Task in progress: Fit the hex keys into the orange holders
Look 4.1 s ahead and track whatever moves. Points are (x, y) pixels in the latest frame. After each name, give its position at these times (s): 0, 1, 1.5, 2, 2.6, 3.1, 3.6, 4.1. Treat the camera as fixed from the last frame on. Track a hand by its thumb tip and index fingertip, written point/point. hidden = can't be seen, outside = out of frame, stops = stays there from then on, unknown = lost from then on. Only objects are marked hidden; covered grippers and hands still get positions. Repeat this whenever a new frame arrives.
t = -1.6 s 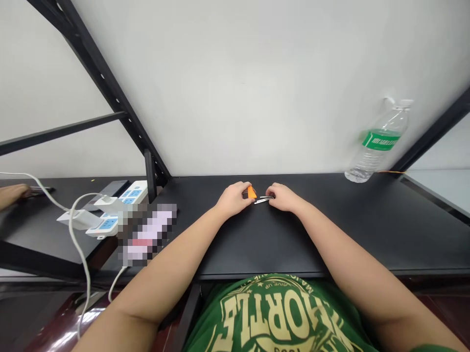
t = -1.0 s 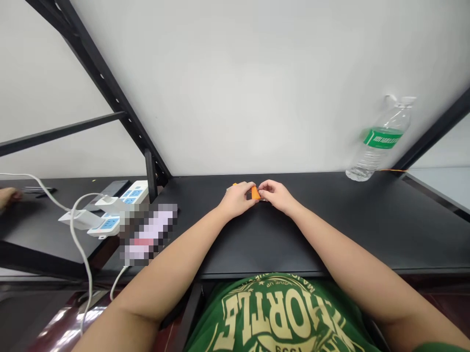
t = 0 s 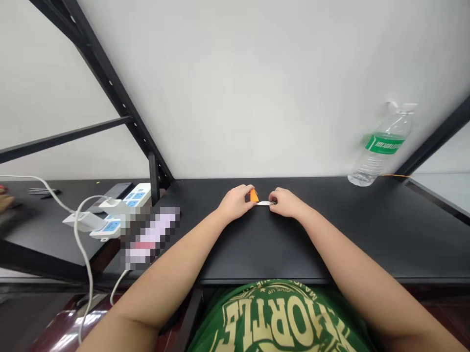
right hand: (272, 205)/(271, 204) (270, 199)/(266, 195) (276, 201)/(274, 202) (264, 198)/(262, 195) (279, 197)/(275, 195) (277, 198)/(272, 198) (264, 198)/(263, 195) (282, 197)/(276, 197)

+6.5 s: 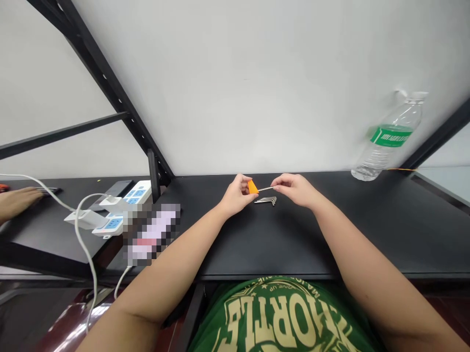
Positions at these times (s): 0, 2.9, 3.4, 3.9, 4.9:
largest silver hex key: (267, 189) (265, 186) (264, 185) (260, 187) (258, 192)

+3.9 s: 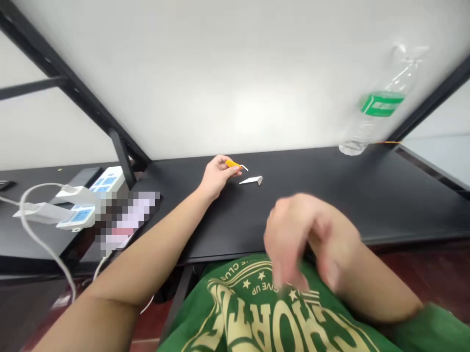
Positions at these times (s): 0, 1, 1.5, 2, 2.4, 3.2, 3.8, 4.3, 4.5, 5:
orange hex key holder: (231, 164) (231, 165) (234, 165) (231, 163) (232, 163) (240, 172) (240, 173) (234, 170) stops
large silver hex key: hidden (250, 186) (255, 188) (255, 188) (251, 187) (250, 174) (248, 176) (243, 172) (240, 172) hidden
left hand: (243, 167)/(232, 163) (239, 170)/(233, 165) (241, 170)/(235, 165) (239, 167)/(232, 165) (238, 168)/(233, 164) (247, 178)/(241, 175) (248, 178)/(241, 176) (241, 174)/(236, 171) (239, 173)/(232, 172) (239, 174)/(232, 175)
right hand: (332, 302)/(276, 271) (255, 183)/(257, 184) unknown

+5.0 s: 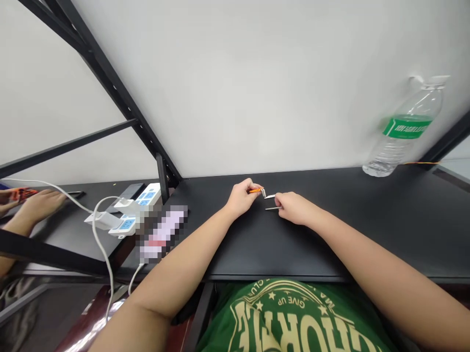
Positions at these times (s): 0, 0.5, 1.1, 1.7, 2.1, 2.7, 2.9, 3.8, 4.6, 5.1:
orange hex key holder: (255, 191) (257, 192) (257, 195) (256, 194) (255, 195) (261, 199) (259, 194) (257, 194) (260, 194) (261, 196)
medium silver hex key: (272, 208) (267, 191) hidden hidden hidden hidden hidden hidden hidden hidden
left hand: (261, 192)/(254, 193) (261, 194)/(258, 195) (258, 196)/(260, 197) (258, 196)/(259, 197) (258, 197)/(259, 197) (263, 200)/(263, 201) (261, 197)/(261, 198) (257, 195)/(257, 196) (258, 195)/(260, 195) (263, 196)/(264, 196)
right hand: (282, 208)/(277, 209) (278, 192)/(271, 195) (279, 196)/(274, 197) (281, 200)/(279, 203) (278, 203)/(277, 204) (266, 197)/(269, 201) (268, 192)/(271, 197) (281, 203)/(280, 202) (276, 198)/(276, 202) (264, 197)/(267, 199)

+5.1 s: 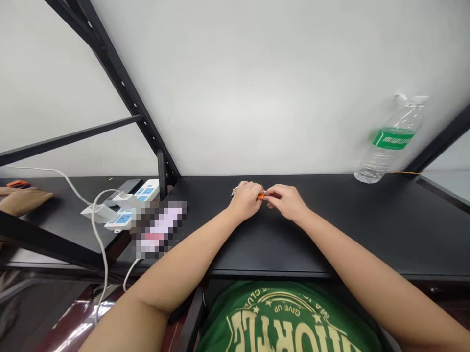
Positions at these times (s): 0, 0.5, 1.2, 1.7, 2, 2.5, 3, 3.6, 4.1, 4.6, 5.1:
orange hex key holder: (261, 197) (252, 189) (254, 189) (256, 190) (258, 192) (259, 195) (263, 193) stops
small silver hex key: hidden (270, 194) (269, 191) (265, 187) (264, 187) (264, 187) (269, 186) stops
left hand: (262, 196)/(263, 197) (255, 191)/(257, 192) (257, 192)/(262, 181) (257, 193)/(264, 185) (258, 193)/(266, 184) (261, 195)/(267, 185) (264, 196)/(272, 190) stops
right hand: (264, 197)/(266, 199) (278, 194)/(273, 194) (276, 200)/(273, 200) (270, 189)/(267, 193) (270, 187)/(264, 191) (274, 186)/(265, 185) (278, 187)/(271, 187) (278, 184)/(270, 183) stops

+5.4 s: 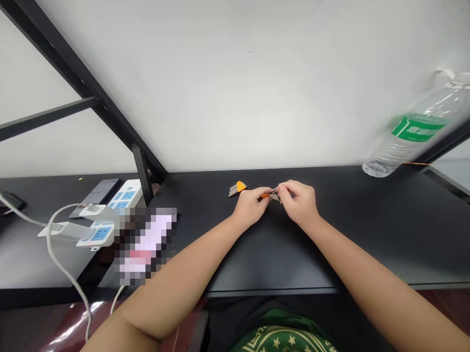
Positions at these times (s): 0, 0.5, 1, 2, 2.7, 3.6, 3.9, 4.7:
orange hex key holder: (265, 195) (264, 195) (264, 195) hidden (251, 187) (258, 195) (259, 196) (266, 206)
left hand: (267, 197)/(275, 192) (266, 196)/(274, 192) (268, 197)/(273, 186) (266, 206)/(278, 202) (260, 189)/(259, 186) (262, 196)/(268, 194) (260, 197)/(268, 195) (266, 207)/(266, 210)
right hand: (282, 187)/(277, 195) (280, 187)/(277, 195) (281, 185)/(278, 193) (271, 213)/(275, 221) (287, 197)/(286, 199) (276, 197)/(270, 201) (277, 195)/(271, 201) (265, 207)/(270, 211)

